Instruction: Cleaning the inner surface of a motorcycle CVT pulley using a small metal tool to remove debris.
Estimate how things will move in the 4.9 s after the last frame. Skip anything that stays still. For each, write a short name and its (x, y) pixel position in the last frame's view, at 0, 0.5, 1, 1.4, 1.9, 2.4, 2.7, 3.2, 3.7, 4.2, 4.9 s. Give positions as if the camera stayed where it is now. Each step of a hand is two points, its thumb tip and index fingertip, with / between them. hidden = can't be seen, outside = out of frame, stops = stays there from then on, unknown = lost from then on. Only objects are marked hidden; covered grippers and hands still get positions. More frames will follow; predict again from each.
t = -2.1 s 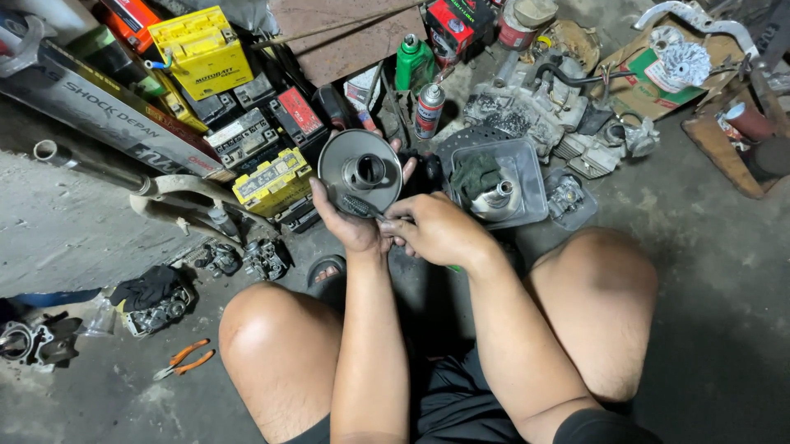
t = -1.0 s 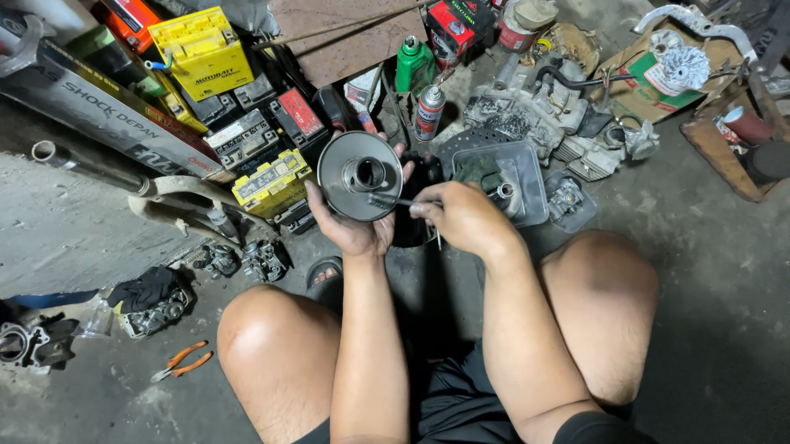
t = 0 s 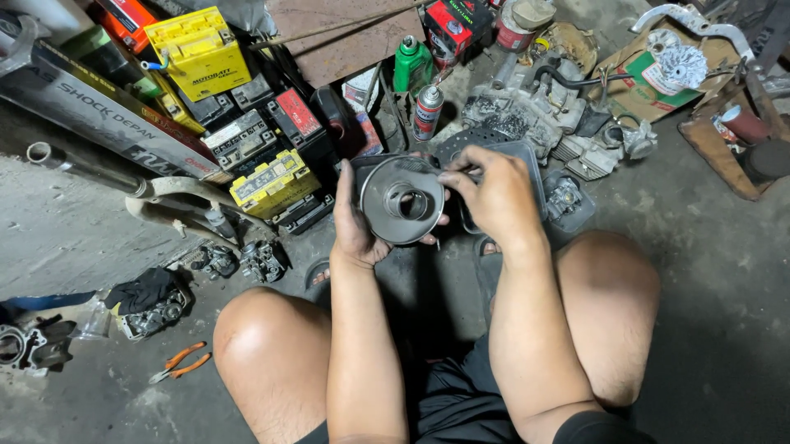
round metal CVT pulley: (402, 200) (412, 214) (414, 220) (401, 206) (383, 183) (366, 180) (366, 179) (351, 179) (348, 176) (335, 179) (332, 177)
small dark cleaning brush: (434, 170) (439, 187) (431, 209) (444, 193) (417, 207) (423, 186) (415, 163) (402, 203) (417, 173) (398, 219) (410, 162)
left hand: (339, 163)/(416, 155) (354, 167)/(434, 179) (372, 171)/(427, 191) (368, 169)/(417, 163) (322, 170)/(377, 135) (312, 180)/(338, 131) (327, 187)/(335, 131) (337, 192)/(317, 135) (341, 188)/(315, 136) (289, 195)/(289, 138) (281, 193)/(284, 143)
right hand: (446, 180)/(451, 173) (445, 195)/(453, 187) (450, 213)/(453, 204) (463, 200)/(470, 192) (434, 215)/(436, 206) (436, 196)/(439, 190) (426, 176)/(432, 173) (419, 209)/(422, 207) (430, 185)/(432, 180) (405, 226)/(401, 219) (429, 175)/(425, 172)

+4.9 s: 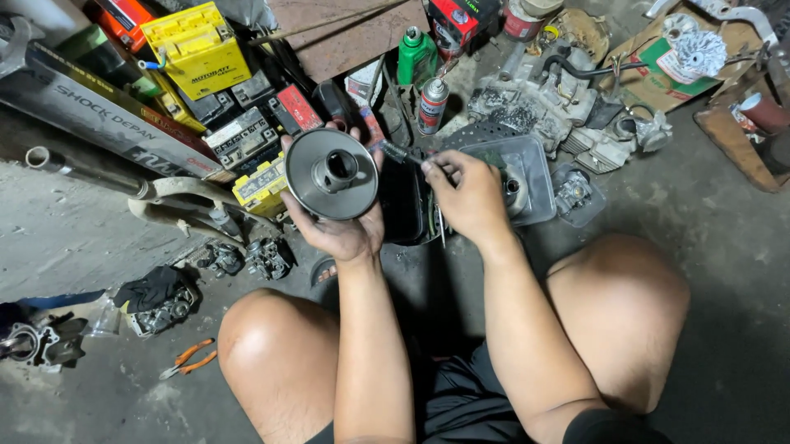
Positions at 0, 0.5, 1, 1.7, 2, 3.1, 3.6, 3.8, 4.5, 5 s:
round metal CVT pulley: (332, 174) (350, 177) (364, 179) (375, 179) (365, 180) (364, 170) (362, 172) (375, 171) (393, 171) (399, 181)
small dark cleaning brush: (412, 158) (398, 200) (397, 203) (422, 158) (423, 185) (401, 199) (405, 183) (413, 170) (432, 179) (438, 169)
left hand: (280, 191)/(283, 140) (309, 185)/(307, 141) (329, 188)/(325, 131) (323, 185)/(352, 119) (323, 191)/(337, 122) (309, 185)/(335, 128) (368, 171)/(343, 127) (401, 175)/(359, 124) (418, 191)/(388, 131) (412, 220)/(398, 131)
right hand: (431, 170)/(428, 167) (417, 205)/(408, 210) (410, 210)/(403, 212) (440, 169)/(448, 166) (436, 189)/(434, 195) (419, 202)/(416, 209) (421, 191)/(427, 183) (426, 181)/(430, 173) (445, 181)/(437, 175) (452, 172)/(444, 167)

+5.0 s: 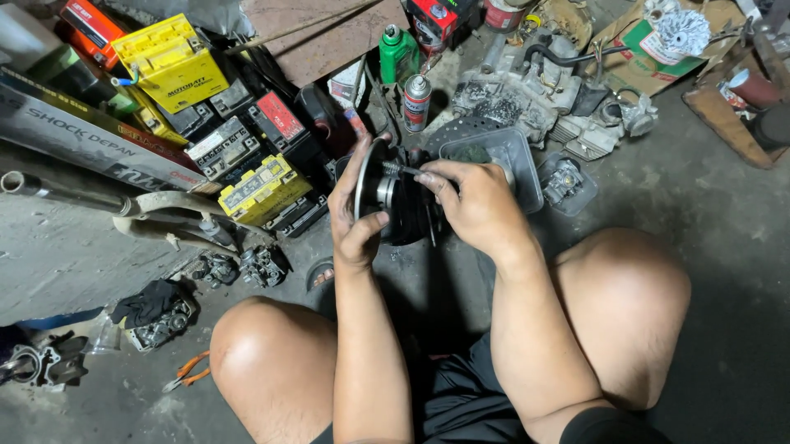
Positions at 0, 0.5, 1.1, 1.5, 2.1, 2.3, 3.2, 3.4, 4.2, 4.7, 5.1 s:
round metal CVT pulley: (373, 186) (367, 180) (379, 180) (366, 171) (363, 170) (360, 168) (346, 170) (347, 171) (341, 172) stops
small dark cleaning brush: (413, 171) (400, 166) (421, 145) (401, 165) (402, 161) (406, 160) (393, 175) (394, 182) (400, 172) (389, 187) (381, 203)
left hand: (388, 226)/(368, 136) (359, 193)/(331, 129) (321, 161)/(374, 145) (309, 170)/(348, 145) (313, 185)/(335, 153) (309, 185)/(333, 151) (297, 187)/(320, 149) (296, 189)/(319, 143) (280, 192)/(320, 145) (284, 189)/(316, 143) (277, 193)/(317, 140)
right hand: (428, 174)/(420, 169) (396, 185)/(396, 199) (418, 163)/(419, 164) (418, 166)/(410, 180) (414, 166)/(410, 182) (419, 163)/(414, 183) (418, 179)/(412, 186) (419, 181)/(415, 186) (423, 172)/(417, 183) (409, 189)/(404, 205) (403, 203)/(403, 222)

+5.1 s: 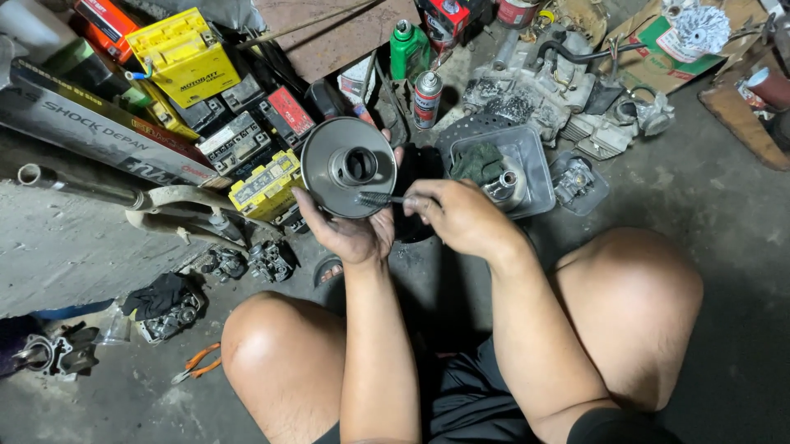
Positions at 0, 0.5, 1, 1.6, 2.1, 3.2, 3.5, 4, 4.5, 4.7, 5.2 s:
round metal CVT pulley: (349, 168) (367, 170) (344, 172) (353, 169) (354, 173) (392, 169) (395, 173) (384, 169) (386, 167) (402, 176) (412, 187)
small dark cleaning brush: (393, 200) (417, 152) (390, 204) (380, 202) (412, 157) (430, 170) (438, 168) (436, 159) (446, 140) (453, 144) (455, 151)
left hand: (290, 188)/(330, 135) (312, 185)/(334, 147) (295, 198)/(308, 151) (297, 191)/(327, 138) (306, 193)/(317, 143) (382, 190)/(391, 144) (391, 187)/(398, 146) (366, 183)/(379, 139) (331, 185)/(352, 151) (330, 172)/(377, 132) (380, 180)/(408, 151)
right hand: (415, 200)/(414, 219) (433, 160)/(428, 163) (413, 204)/(409, 220) (400, 205)/(392, 208) (433, 166)/(427, 172) (449, 170)/(440, 175) (455, 168)/(448, 173) (458, 165)/(452, 170) (426, 173)/(426, 173) (441, 161)/(440, 164) (440, 164)/(447, 142)

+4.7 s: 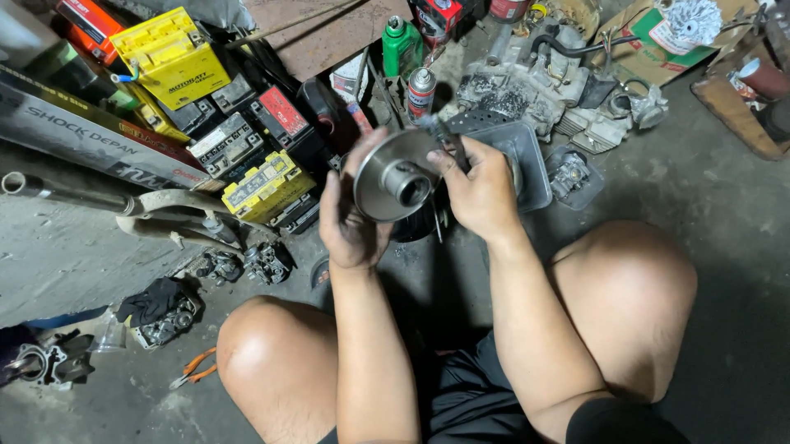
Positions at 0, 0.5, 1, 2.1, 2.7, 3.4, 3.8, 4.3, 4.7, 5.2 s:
round metal CVT pulley: (397, 175) (408, 186) (386, 180) (372, 177) (398, 188) (389, 188) (387, 188) (378, 184) (378, 177) (397, 183)
small dark cleaning brush: (449, 142) (452, 149) (425, 178) (428, 165) (444, 149) (432, 173) (436, 178) (424, 170) (424, 162) (437, 141)
left hand: (324, 172)/(371, 131) (375, 179)/(404, 148) (384, 198)/(382, 133) (311, 181)/(334, 116) (322, 177)/(401, 149) (353, 212)/(393, 138) (364, 221)/(393, 142) (347, 211)/(368, 123) (319, 196)/(344, 117) (366, 190)/(396, 133)
right hand: (437, 159)/(436, 162) (436, 162)/(443, 139) (450, 169)/(445, 181) (424, 175)/(428, 190) (437, 164)/(436, 167) (453, 169)/(447, 174) (454, 170)/(448, 178) (441, 174)/(442, 182) (423, 185)/(424, 172) (442, 154)/(443, 142)

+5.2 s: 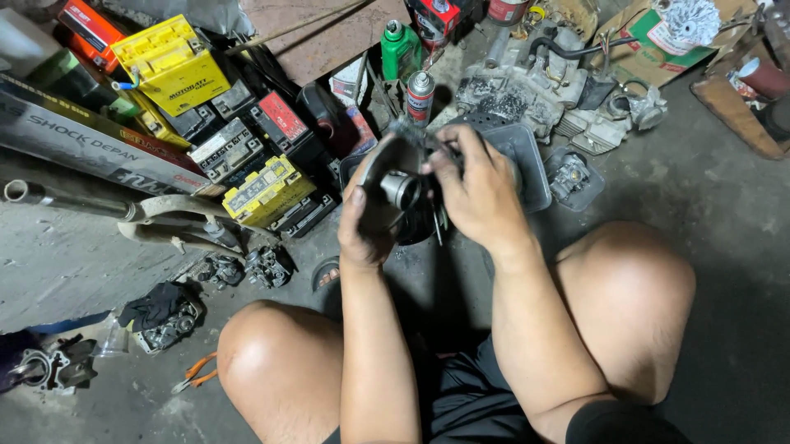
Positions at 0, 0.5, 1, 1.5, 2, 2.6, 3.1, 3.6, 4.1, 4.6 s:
round metal CVT pulley: (390, 185) (390, 173) (388, 189) (371, 181) (403, 192) (394, 183) (376, 191) (373, 185) (402, 196) (399, 184)
small dark cleaning brush: (430, 143) (423, 179) (427, 177) (419, 162) (442, 146) (435, 167) (420, 175) (421, 162) (438, 146) (429, 179)
left hand: (358, 193)/(388, 136) (395, 194)/(389, 138) (375, 219)/(389, 141) (317, 197)/(342, 127) (352, 180)/(403, 161) (374, 207)/(395, 143) (345, 227)/(376, 140) (323, 207)/(339, 127) (360, 183)/(401, 141) (385, 197)/(398, 142)
right hand: (434, 156)/(436, 144) (441, 181)/(432, 180) (446, 171)/(435, 172) (417, 186)/(418, 180) (438, 160)/(437, 148) (451, 173)/(443, 169) (443, 174)/(434, 174) (420, 190)/(420, 182) (453, 156)/(443, 149) (445, 179)/(441, 176)

